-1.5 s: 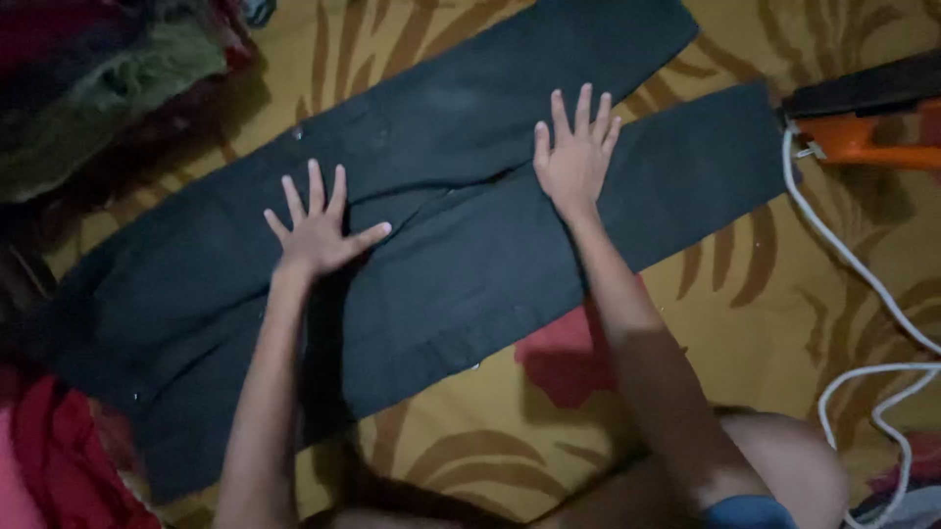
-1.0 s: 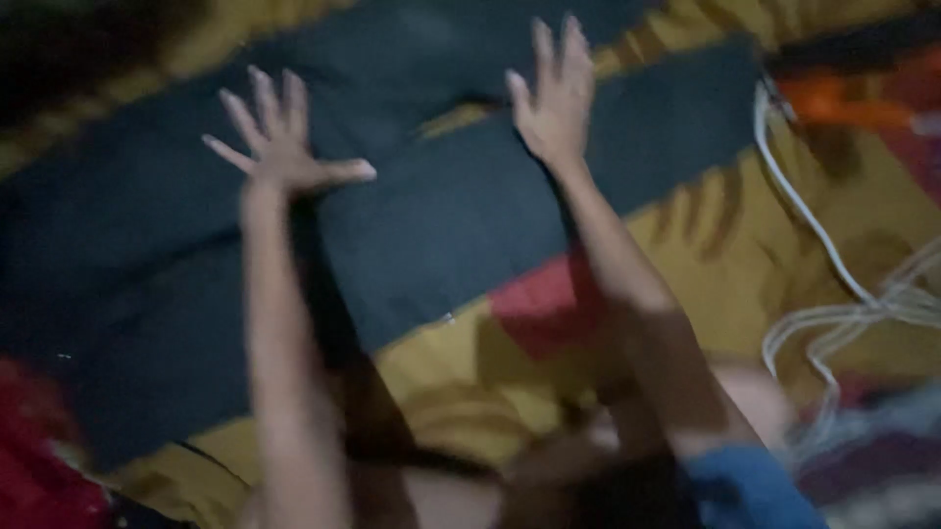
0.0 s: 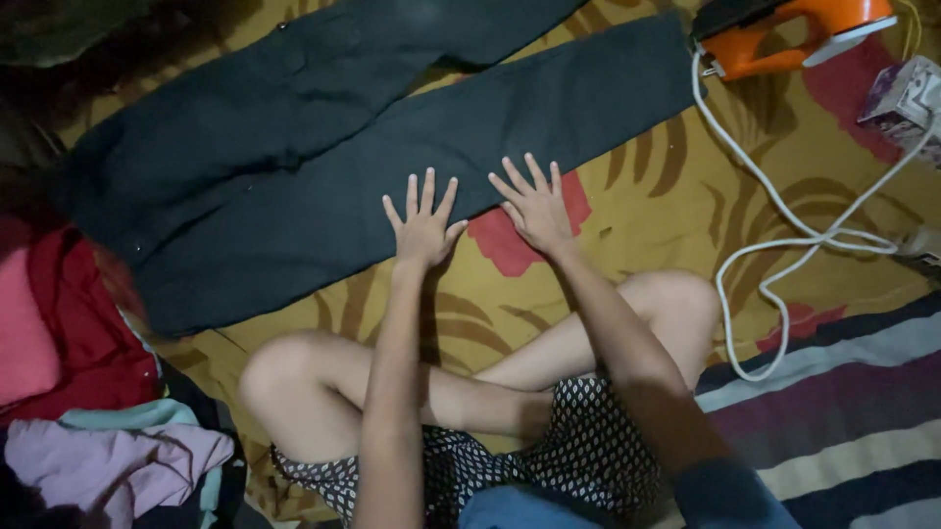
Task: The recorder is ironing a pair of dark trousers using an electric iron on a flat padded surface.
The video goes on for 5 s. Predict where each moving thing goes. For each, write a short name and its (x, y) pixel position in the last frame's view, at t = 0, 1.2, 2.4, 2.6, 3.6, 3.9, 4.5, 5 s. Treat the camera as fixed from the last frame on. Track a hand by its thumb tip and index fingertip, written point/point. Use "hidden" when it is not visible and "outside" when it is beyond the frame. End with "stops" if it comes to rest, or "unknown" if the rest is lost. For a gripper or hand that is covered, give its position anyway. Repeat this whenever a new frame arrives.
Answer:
dark trousers: (353, 140) (353, 140) (324, 133) (337, 138) (348, 141) (351, 143) (346, 147) (365, 168)
left hand: (467, 222)/(452, 179) (452, 208)/(448, 180) (465, 210)/(428, 174) (469, 210)/(435, 174) (423, 104)/(382, 68) (418, 108)/(386, 79) (415, 100)/(377, 75) (419, 105)/(376, 66)
right hand: (501, 206)/(489, 176) (497, 189)/(490, 161) (627, 112)/(640, 121) (537, 53)/(532, 64) (471, 51)/(483, 23) (486, 50)/(494, 28) outside outside

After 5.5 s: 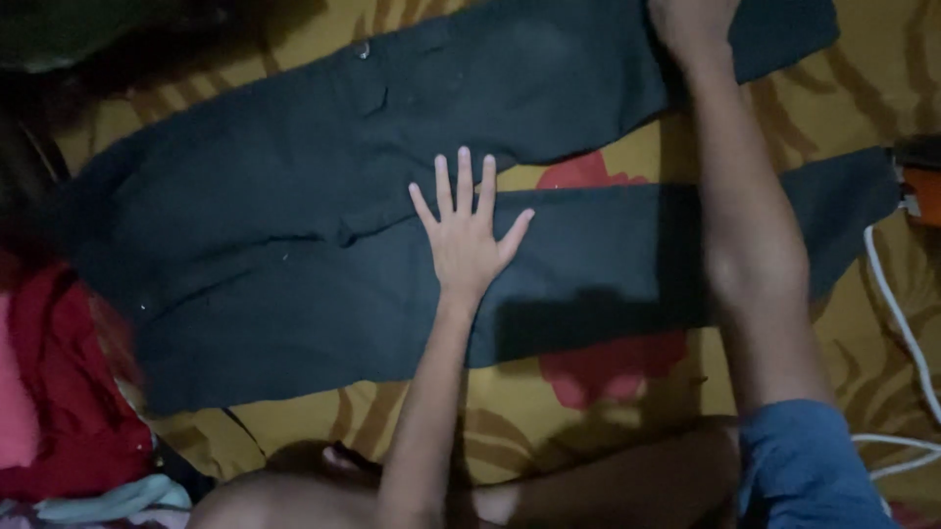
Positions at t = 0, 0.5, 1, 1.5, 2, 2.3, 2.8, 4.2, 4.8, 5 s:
left hand: (526, 215)/(488, 162) (526, 208)/(484, 157) (523, 209)/(481, 160) (527, 209)/(486, 160) (524, 215)/(486, 166) (522, 212)/(485, 163) (525, 213)/(490, 163) (525, 215)/(492, 167) (521, 205)/(486, 186) (524, 205)/(490, 191)
right hand: (639, 3)/(649, 12) (598, 36)/outside (607, 103)/(615, 49) (813, 20)/(888, 12) (759, 21)/outside (570, 74)/(566, 26) (679, 14)/(685, 18) (578, 110)/(578, 64) (608, 97)/(623, 42) (530, 174)/(528, 127)

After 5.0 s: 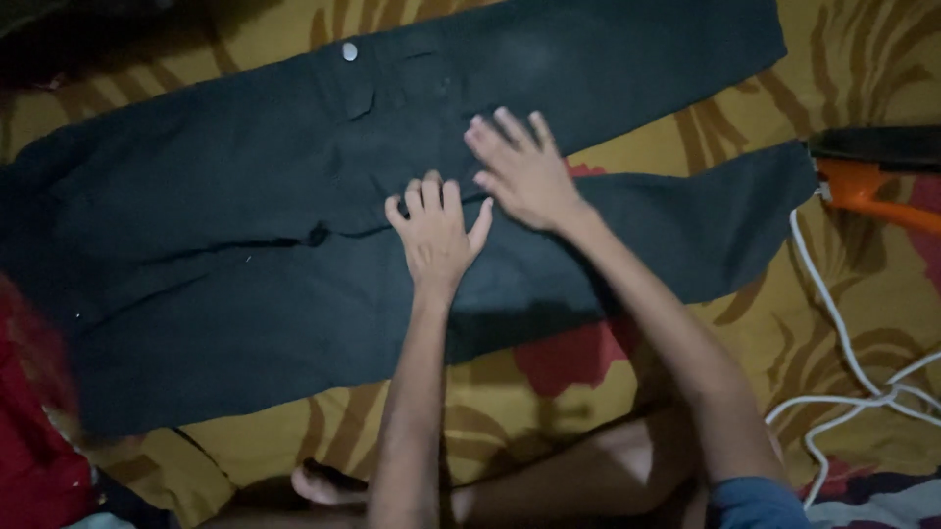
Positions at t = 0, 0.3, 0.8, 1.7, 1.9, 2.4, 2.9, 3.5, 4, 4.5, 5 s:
left hand: (487, 202)/(452, 189) (490, 206)/(455, 197) (485, 201)/(443, 188) (489, 203)/(441, 158) (488, 202)/(442, 160) (487, 202)/(441, 159) (490, 202)/(443, 156) (495, 200)/(446, 154) (493, 198)/(446, 152) (495, 195)/(446, 149) (496, 195)/(439, 145)
right hand: (491, 171)/(486, 124) (629, 84)/(659, 47) (539, 103)/(551, 54) (676, 31)/outside (472, 134)/(462, 83) (630, 44)/(657, 2) (509, 148)/(498, 106) (526, 135)/(525, 86) (544, 163)/(547, 110) (547, 159)/(574, 87) (493, 195)/(490, 136)

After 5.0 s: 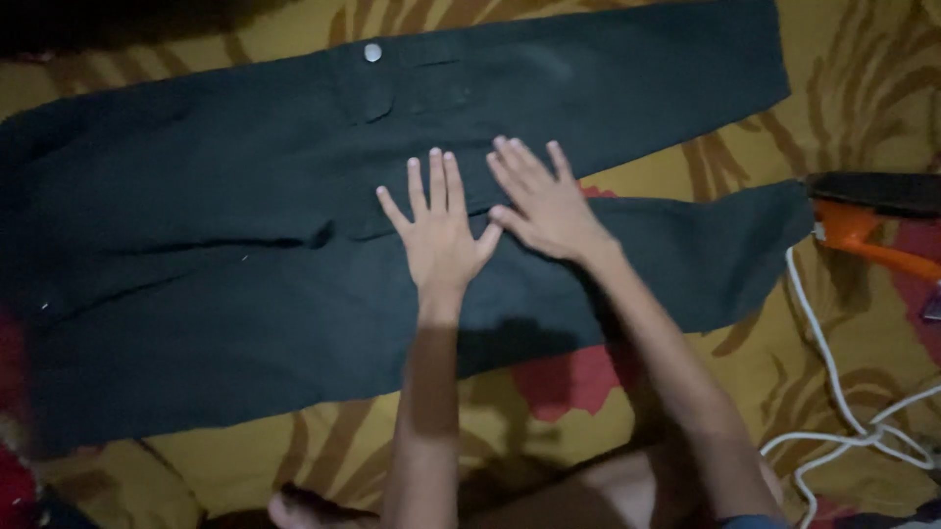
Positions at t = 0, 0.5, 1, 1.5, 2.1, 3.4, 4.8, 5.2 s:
left hand: (496, 211)/(445, 155) (498, 209)/(449, 156) (497, 213)/(440, 159) (500, 206)/(443, 158) (498, 207)/(441, 161) (494, 213)/(442, 165) (475, 142)/(467, 91) (473, 168)/(462, 108)
right hand: (492, 211)/(495, 153) (609, 153)/(638, 114) (494, 189)/(500, 138) (572, 154)/(609, 114) (560, 158)/(572, 123) (544, 138)/(561, 111) (523, 152)/(536, 114) (511, 156)/(524, 119)

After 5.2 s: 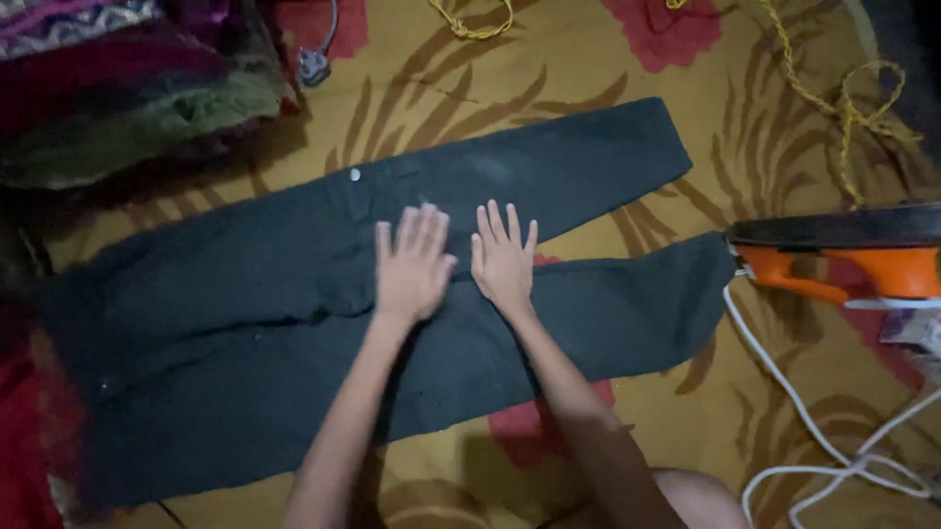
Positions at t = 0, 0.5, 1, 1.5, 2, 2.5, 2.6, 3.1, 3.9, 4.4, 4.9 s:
left hand: (444, 256)/(428, 212) (415, 282)/(383, 241) (470, 253)/(447, 218) (358, 285)/(340, 248) (255, 261)/(223, 234) (267, 290)/(236, 258) (249, 293)/(217, 262) (406, 270)/(388, 237) (264, 321)/(217, 292) (264, 325)/(220, 299) (320, 328)/(287, 302)
right hand: (476, 242)/(484, 212) (484, 240)/(496, 209) (487, 241)/(499, 210) (487, 244)/(501, 212) (488, 243)/(502, 211) (490, 244)/(504, 212) (490, 243)/(504, 212) (490, 242)/(506, 212) (485, 245)/(505, 211) (339, 320)/(339, 285) (335, 316)/(332, 289)

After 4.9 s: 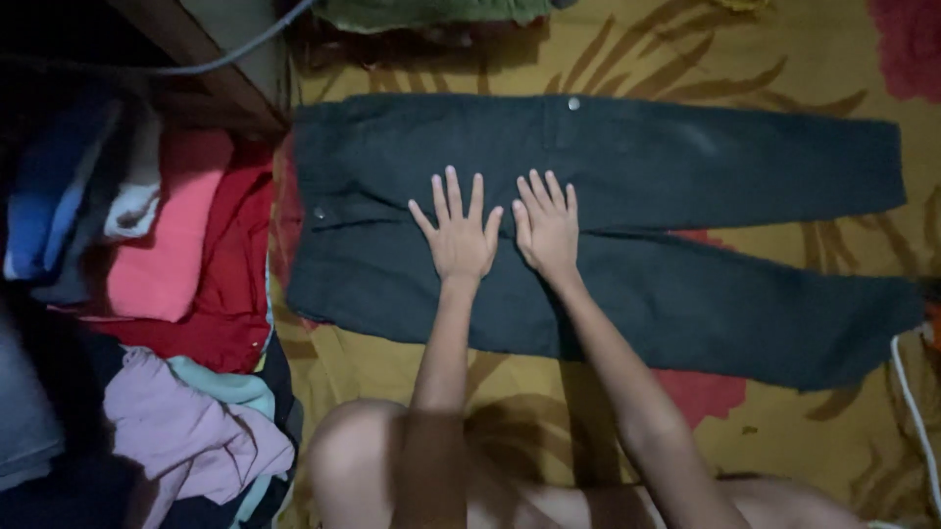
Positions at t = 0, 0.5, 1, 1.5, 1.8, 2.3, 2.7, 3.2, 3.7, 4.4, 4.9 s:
left hand: (498, 211)/(476, 177) (502, 206)/(482, 173) (502, 204)/(482, 168) (504, 200)/(482, 166) (508, 199)/(486, 166) (524, 230)/(480, 174) (504, 220)/(464, 180) (482, 322)/(472, 226) (477, 346)/(491, 266) (449, 308)/(466, 247) (410, 290)/(432, 242)
right hand: (517, 205)/(520, 180) (574, 230)/(583, 198) (542, 246)/(540, 209) (649, 240)/(660, 205) (652, 270)/(672, 223) (605, 354)/(633, 285) (558, 344)/(563, 308) (563, 338)/(567, 306) (560, 340)/(566, 307) (566, 340)/(563, 311) (568, 340)/(565, 303)

